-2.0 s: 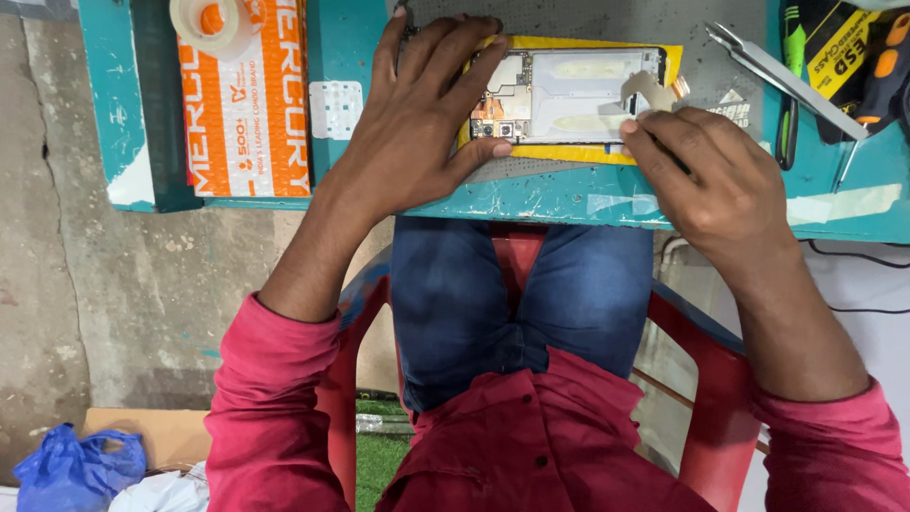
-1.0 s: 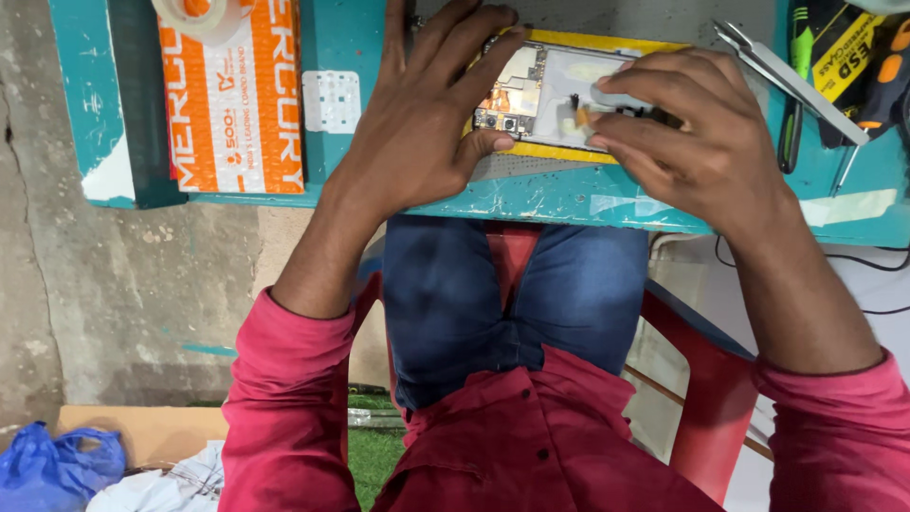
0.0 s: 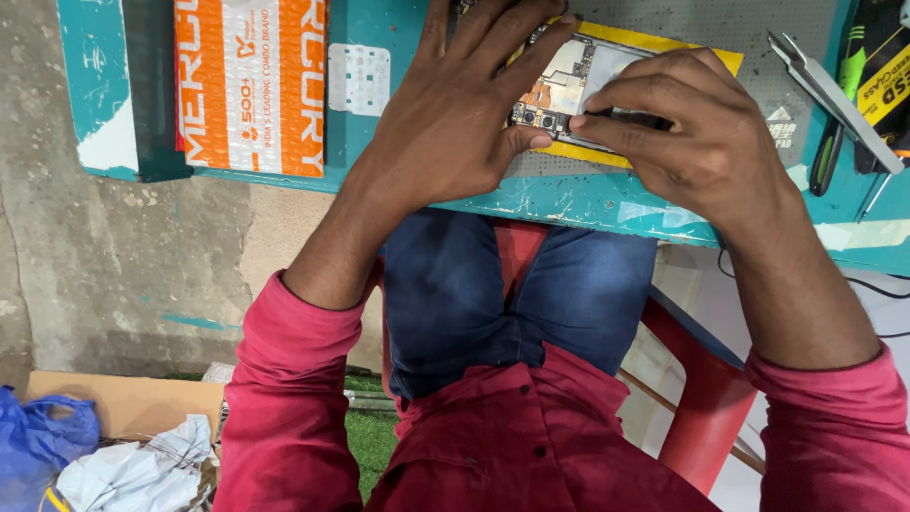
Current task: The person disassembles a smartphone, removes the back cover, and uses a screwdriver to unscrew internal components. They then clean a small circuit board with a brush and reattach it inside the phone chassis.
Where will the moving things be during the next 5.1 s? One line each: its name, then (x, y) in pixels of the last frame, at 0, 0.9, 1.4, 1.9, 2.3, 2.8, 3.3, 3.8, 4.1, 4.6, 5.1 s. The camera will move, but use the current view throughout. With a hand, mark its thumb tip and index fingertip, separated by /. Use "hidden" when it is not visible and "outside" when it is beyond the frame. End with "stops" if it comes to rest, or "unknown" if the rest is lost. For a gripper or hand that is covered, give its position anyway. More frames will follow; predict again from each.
flat ribbon flex cable: (611, 118) hidden hidden hidden hidden hidden hidden (589, 128) hidden hidden hidden
right hand: (617, 138)/(577, 125) (606, 142)/(575, 129) (597, 156)/(573, 132) (579, 132)/(573, 134) (588, 139)/(571, 134) (606, 132)/(572, 129) (591, 139)/(570, 127) (624, 122)/(590, 121) (609, 130)/(583, 126) (602, 134)/(570, 124) (602, 135)/(567, 122)

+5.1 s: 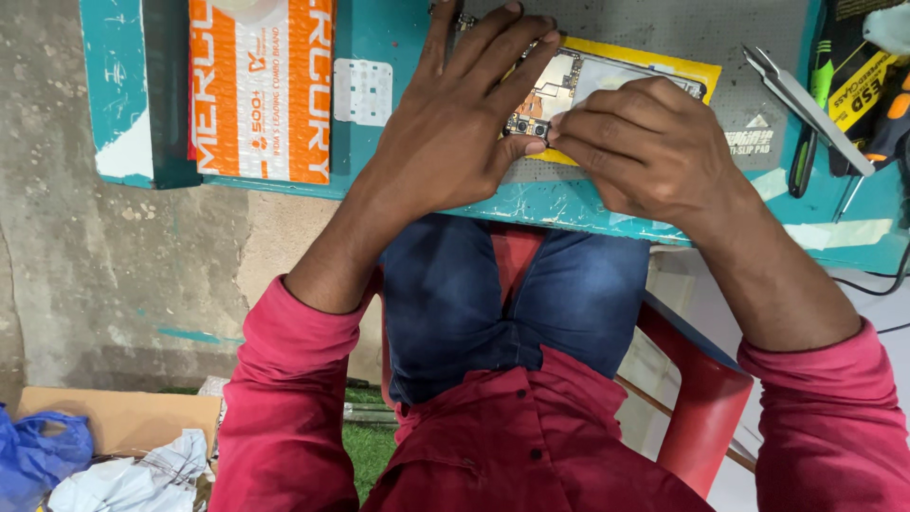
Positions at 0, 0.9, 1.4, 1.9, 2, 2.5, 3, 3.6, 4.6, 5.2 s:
open smartphone chassis: (599, 105) (603, 108) (599, 108) (606, 109) (601, 108) (603, 114) (626, 125) (633, 128) (628, 109) (635, 123)
yellow padded sleeve: (601, 107) (601, 107) (601, 107) (601, 107) (601, 107) (607, 118) (627, 128) (631, 131) (628, 112) (636, 125)
flat ribbon flex cable: hidden hidden (585, 128) (592, 123) (590, 122) (591, 115) (596, 126) (639, 130) stops
left hand: (537, 149)/(549, 38) (529, 136)/(548, 44) (528, 135)/(545, 50) (528, 137)/(547, 43) (525, 138)/(545, 45) (522, 137)/(555, 52) (537, 139)/(565, 54) (539, 183)/(552, 26) (546, 159)/(550, 32) (551, 174)/(566, 46)
right hand: (592, 145)/(559, 133) (597, 150)/(568, 138) (578, 145)/(571, 146) (583, 137)/(583, 149) (588, 137)/(581, 147) (588, 143)/(592, 145) (578, 147)/(594, 151) (642, 204)/(775, 50) (650, 191)/(761, 44) (650, 206)/(742, 51)

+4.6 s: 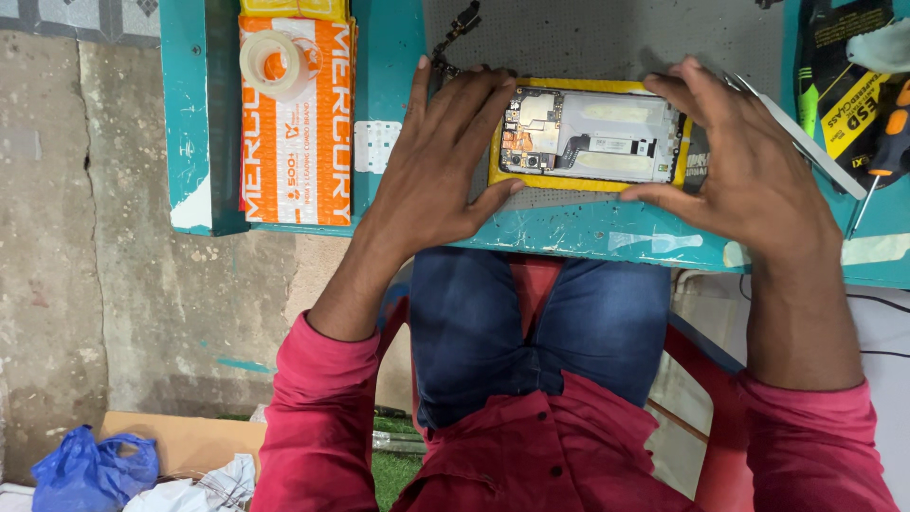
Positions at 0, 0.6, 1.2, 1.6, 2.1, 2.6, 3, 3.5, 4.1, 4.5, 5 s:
small black circuit board with flex strip: (462, 24) (462, 24) (462, 24) (468, 23) (475, 44) (483, 68) (472, 77) (497, 97) (588, 164) (592, 161) (604, 183)
green and black brush: (809, 117) (809, 117) (809, 117) (809, 117) (809, 117) (825, 115) (839, 114) (862, 112) (670, 197) (713, 151) (721, 190)
left hand: (523, 184)/(508, 80) (528, 197)/(521, 90) (420, 81)/(416, 38) (452, 46)/(449, 16) (450, 24)/(454, 5) (480, 90)/(480, 66) (468, 103)/(468, 77) (482, 113)/(480, 81) (561, 190)/(581, 156) (571, 193)/(589, 157) (581, 207)/(600, 166)
right hand: (635, 207)/(697, 68) (632, 220)/(682, 75) (638, 212)/(680, 71) (637, 211)/(678, 72) (630, 212)/(664, 74) (821, 85)/(842, 69) (848, 94)/(857, 73) (888, 123)/(886, 114) (651, 191)/(628, 178) (715, 168)/(684, 148) (693, 199)/(673, 196)

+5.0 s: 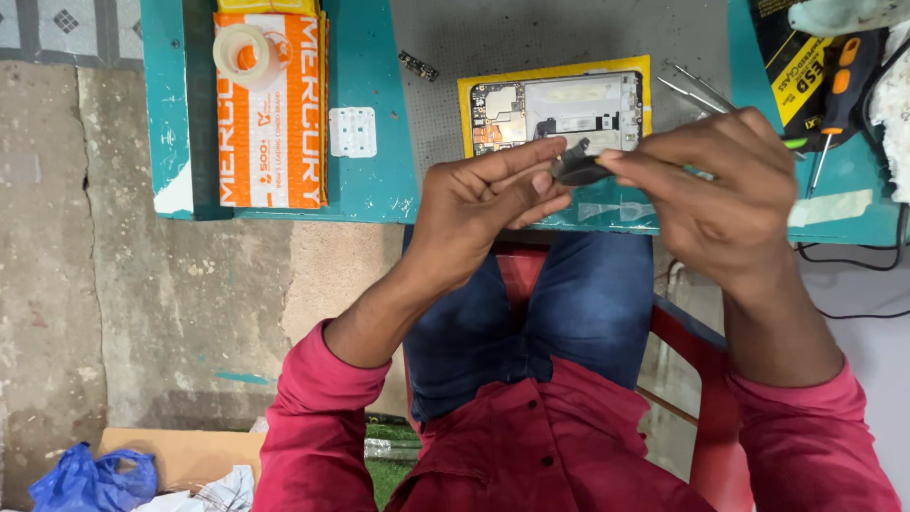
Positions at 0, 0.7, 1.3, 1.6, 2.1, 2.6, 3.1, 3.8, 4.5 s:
small black circuit board with flex strip: (567, 161) (565, 178) (580, 196) (583, 204) (563, 209) (572, 232) (563, 223) (561, 209) (557, 195)
green and black brush: (680, 159) (697, 143) (673, 206) (683, 216) (700, 202) (693, 179) (693, 196) (697, 191) (712, 172)
left hand: (541, 178)/(557, 141) (541, 191)/(555, 138) (552, 208)/(564, 148) (573, 248)/(570, 145) (564, 261)/(570, 152) (561, 254)/(588, 171) (552, 252)/(579, 174) (548, 217)/(571, 180) (546, 215)/(566, 177)
right hand: (642, 160)/(618, 154) (663, 146)/(608, 147) (599, 204)/(604, 190) (602, 220)/(598, 210) (667, 216)/(647, 146) (622, 187)/(626, 169) (661, 185)/(629, 184) (629, 195)/(614, 204) (657, 166)/(637, 164)

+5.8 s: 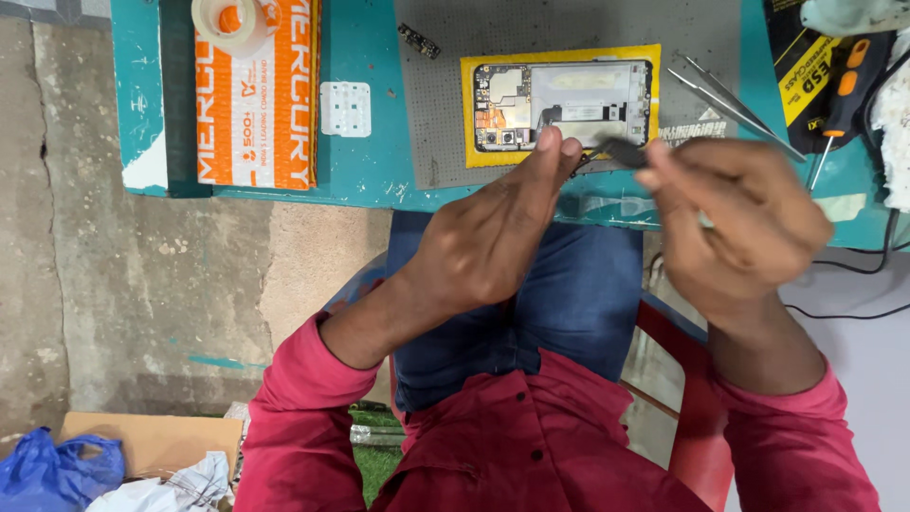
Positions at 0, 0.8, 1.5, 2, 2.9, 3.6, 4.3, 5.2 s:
small black circuit board with flex strip: (583, 158) (599, 163) (584, 176) (564, 158) (565, 153) (592, 190) (577, 172) (533, 138)
green and black brush: (704, 176) (713, 161) (691, 200) (679, 173) (701, 156) (677, 253) (677, 237) (771, 117)
left hand: (532, 175)/(547, 136) (552, 200)/(555, 182) (557, 232)/(601, 233) (542, 175)/(544, 128) (535, 169)/(551, 130) (550, 183)/(561, 155) (559, 195)/(580, 169) (520, 159)/(531, 131)
right hand: (658, 152)/(659, 140) (654, 162)/(667, 148) (641, 168)/(647, 158) (630, 160)/(624, 147) (665, 150)/(653, 141) (605, 214)/(631, 198) (587, 222)/(577, 200) (712, 100)/(717, 76)

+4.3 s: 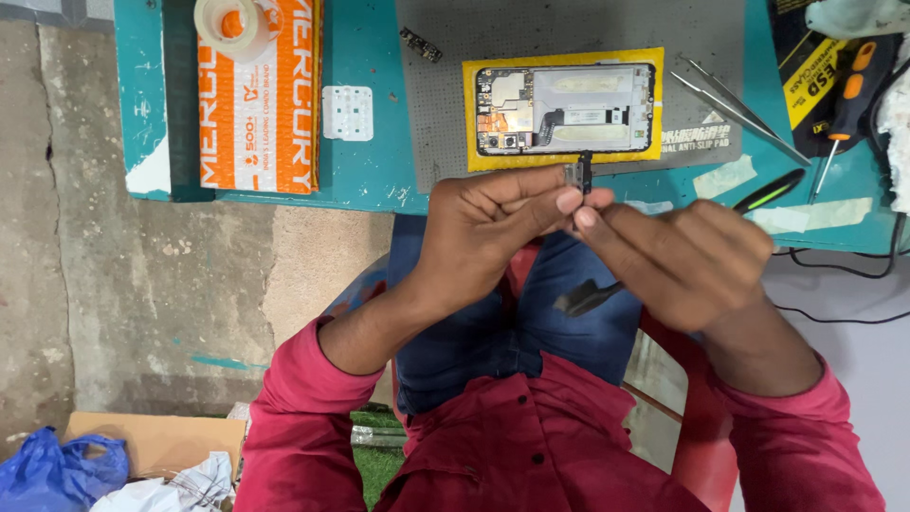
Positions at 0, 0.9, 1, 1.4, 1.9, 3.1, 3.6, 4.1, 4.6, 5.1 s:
small black circuit board with flex strip: (582, 175) (537, 139) (482, 94) (471, 82) (464, 90) (460, 80) (461, 76) stops
green and black brush: (682, 242) (782, 120) (793, 69) (746, 57) (692, 43) stops
left hand: (564, 198)/(585, 171) (524, 160)/(535, 132) (475, 118)/(480, 93) (461, 90)/(459, 72) (451, 102)/(452, 100) (447, 96)/(452, 83) (448, 86)/(451, 72) (454, 79)/(454, 65) stops
right hand: (591, 225)/(582, 204) (721, 101)/(727, 77) (758, 68)/(758, 35) (618, 44)/outside (485, 80)/(482, 64) (496, 53)/(497, 35) (479, 77)/(468, 57) (479, 78)/(468, 54) (473, 92)/(477, 41) (479, 94)/(476, 49)

